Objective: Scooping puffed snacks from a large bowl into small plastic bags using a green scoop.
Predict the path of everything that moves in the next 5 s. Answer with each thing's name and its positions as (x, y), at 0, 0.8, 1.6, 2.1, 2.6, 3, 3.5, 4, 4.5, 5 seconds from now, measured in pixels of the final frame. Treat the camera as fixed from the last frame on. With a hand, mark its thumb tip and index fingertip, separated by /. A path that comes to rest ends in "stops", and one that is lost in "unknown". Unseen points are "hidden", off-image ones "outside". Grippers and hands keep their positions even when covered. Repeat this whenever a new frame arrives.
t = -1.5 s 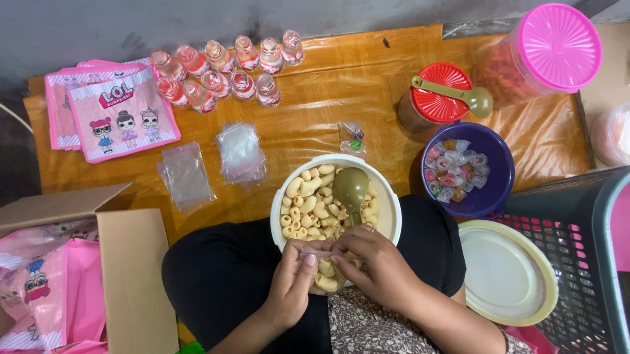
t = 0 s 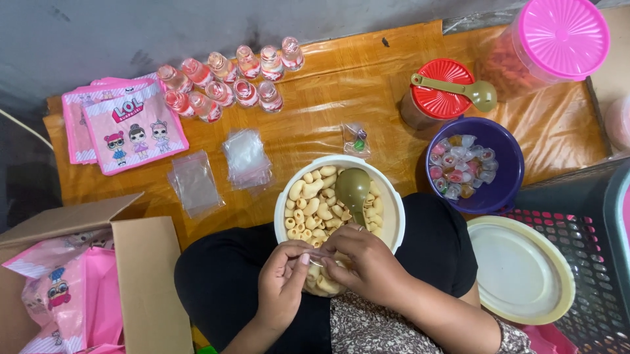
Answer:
clear plastic bag of puffed snacks: (321, 276) (330, 275) (327, 272) (346, 197) (333, 115) (323, 91) stops
small clear plastic bag: hidden hidden hidden hidden hidden (192, 179) (193, 178) (194, 186) (176, 185) (314, 255)
left hand: (306, 257)/(312, 255) (309, 253)/(315, 256) (303, 248)/(309, 249) (273, 227)/(262, 193) (204, 219)/(202, 214) (209, 194)/(198, 180) (199, 193)/(196, 191) (203, 191)/(192, 194) (180, 194)/(169, 187) (306, 263)/(314, 259)
right hand: (321, 261)/(322, 254) (334, 254)/(334, 247) (360, 250)/(360, 241) (356, 218)/(357, 182) (351, 116)/(358, 115) (417, 214)/(423, 193) (428, 213)/(432, 200) (426, 214)/(431, 202) (425, 213)/(430, 202) (326, 257)/(317, 209)

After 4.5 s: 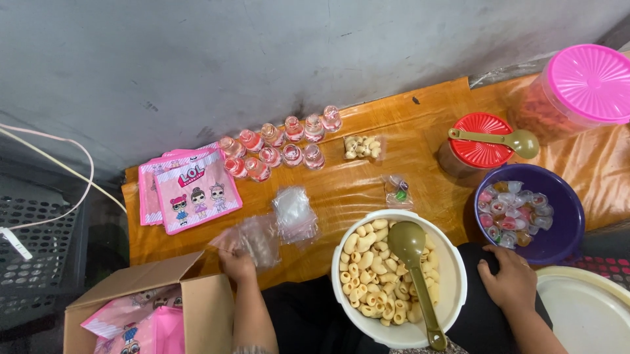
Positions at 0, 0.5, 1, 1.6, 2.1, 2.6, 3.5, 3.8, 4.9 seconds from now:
small clear plastic bag: (232, 241) (383, 313) (397, 320) (391, 320) (381, 323) (349, 322) (370, 329) (356, 317) (362, 287)
left hand: (236, 250)/(226, 243) (373, 321)/(381, 317) (381, 307)/(375, 304) (380, 303)/(366, 303) (374, 322)/(379, 287) (379, 352)/(379, 305) (373, 346)/(371, 290) outside/(361, 276) (375, 287)/(357, 260)
right hand: (483, 262)/(486, 250) (396, 315)/(380, 264) (399, 305)/(396, 294) (401, 301)/(397, 299) (390, 331)/(375, 312) outside/(362, 335) outside/(360, 349) (450, 293)/(408, 287) (419, 249)/(413, 248)

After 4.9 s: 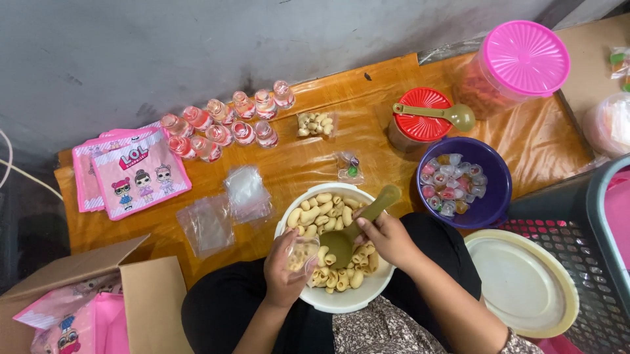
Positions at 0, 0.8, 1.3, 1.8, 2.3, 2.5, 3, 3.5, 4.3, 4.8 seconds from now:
large olive green scoop: (353, 231) (342, 259) (340, 255) (373, 224) (366, 246) (354, 245) (341, 243) (367, 247) (366, 257) (355, 257)
left hand: (316, 258)/(296, 232) (330, 274)/(303, 233) (306, 266)/(290, 229) (314, 266)/(294, 233) (321, 270)/(298, 234) (320, 270)/(295, 231) (314, 273)/(290, 233) (328, 273)/(302, 234) stops
right hand: (360, 220)/(355, 220) (371, 283)/(360, 270) (347, 254)/(342, 258) (388, 213)/(381, 210) (378, 254)/(365, 245) (356, 241)/(353, 239) (346, 227)/(340, 229) (389, 250)/(373, 247) (363, 251)/(361, 251) (359, 243)/(353, 245)

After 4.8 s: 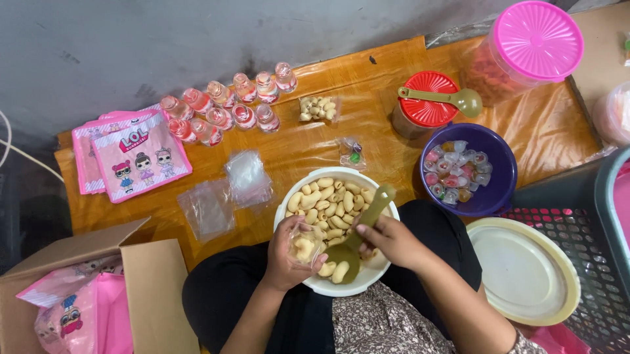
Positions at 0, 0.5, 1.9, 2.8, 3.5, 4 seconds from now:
large olive green scoop: (355, 241) (392, 219) (355, 250) (366, 240) (350, 246) (384, 220)
right hand: (360, 228)/(354, 230) (406, 199)/(397, 202) (345, 248)/(352, 255) (379, 273)/(373, 254) (341, 235)/(345, 240) (410, 212)/(397, 211)

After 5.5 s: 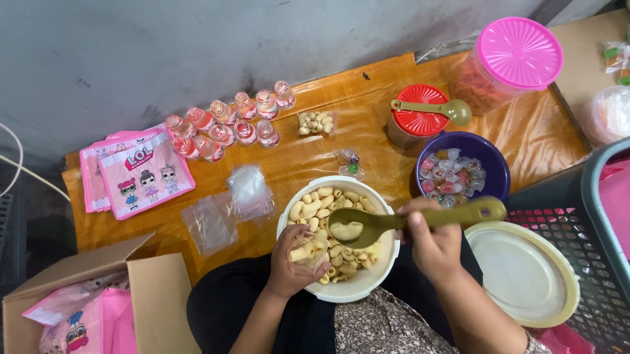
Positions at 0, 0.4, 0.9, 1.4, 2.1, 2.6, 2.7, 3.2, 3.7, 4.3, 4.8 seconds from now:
small clear plastic bag: (309, 253) (305, 250) (302, 249) (299, 248) (303, 251) (303, 249) (302, 249) (298, 258) (296, 261) (306, 249) (305, 250)
large olive green scoop: (387, 222) (376, 234) (343, 263) (373, 237) (365, 243) (350, 229) (349, 228) (341, 236) (362, 221) (372, 228) (357, 259)
left hand: (329, 263)/(308, 227) (326, 263)/(304, 225) (314, 247)/(309, 233) (318, 262)/(295, 222) (324, 263)/(306, 225) (318, 261)/(303, 227) (316, 262)/(302, 227) (292, 256)/(294, 252) (306, 275)/(288, 232) (321, 256)/(305, 228) (318, 257)/(304, 230)
right hand: (414, 214)/(403, 213) (387, 249)/(379, 239) (331, 264)/(330, 266) (383, 219)/(377, 225) (373, 263)/(366, 252) (350, 218)/(348, 223) (352, 213)/(349, 216) (343, 230)/(339, 236) (377, 204)/(370, 211) (380, 243)/(375, 233) (347, 260)/(351, 265)

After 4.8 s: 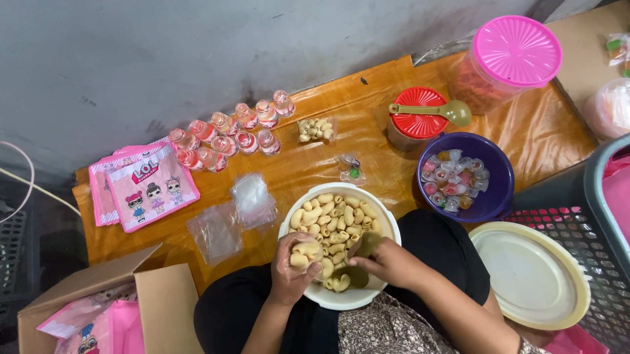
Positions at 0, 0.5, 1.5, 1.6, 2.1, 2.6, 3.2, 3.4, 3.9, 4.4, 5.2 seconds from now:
small clear plastic bag: (306, 257) (307, 256) (297, 262) (297, 262) (296, 262) (299, 262) (303, 259) (307, 262) (310, 260) (311, 260) (285, 260)
large olive green scoop: (358, 264) (370, 245) (348, 262) (347, 257) (355, 250) (388, 232) (389, 223) (391, 216) (383, 215) (363, 247) (355, 255)
left hand: (319, 263)/(305, 237) (318, 256)/(310, 239) (300, 257)/(298, 237) (300, 258)/(296, 236) (297, 260)/(296, 244) (307, 265)/(297, 236) (320, 272)/(302, 237) (324, 274)/(307, 240) (327, 275)/(310, 236) (332, 273)/(312, 234) (292, 275)/(275, 235)
right hand: (349, 265)/(353, 270) (377, 225)/(372, 231) (337, 254)/(339, 261) (336, 248)/(339, 255) (353, 244)/(352, 246) (400, 212)/(398, 222) (404, 207)/(400, 214) (407, 203)/(403, 208) (402, 201)/(399, 206) (375, 259)/(371, 252) (353, 242)/(351, 246)

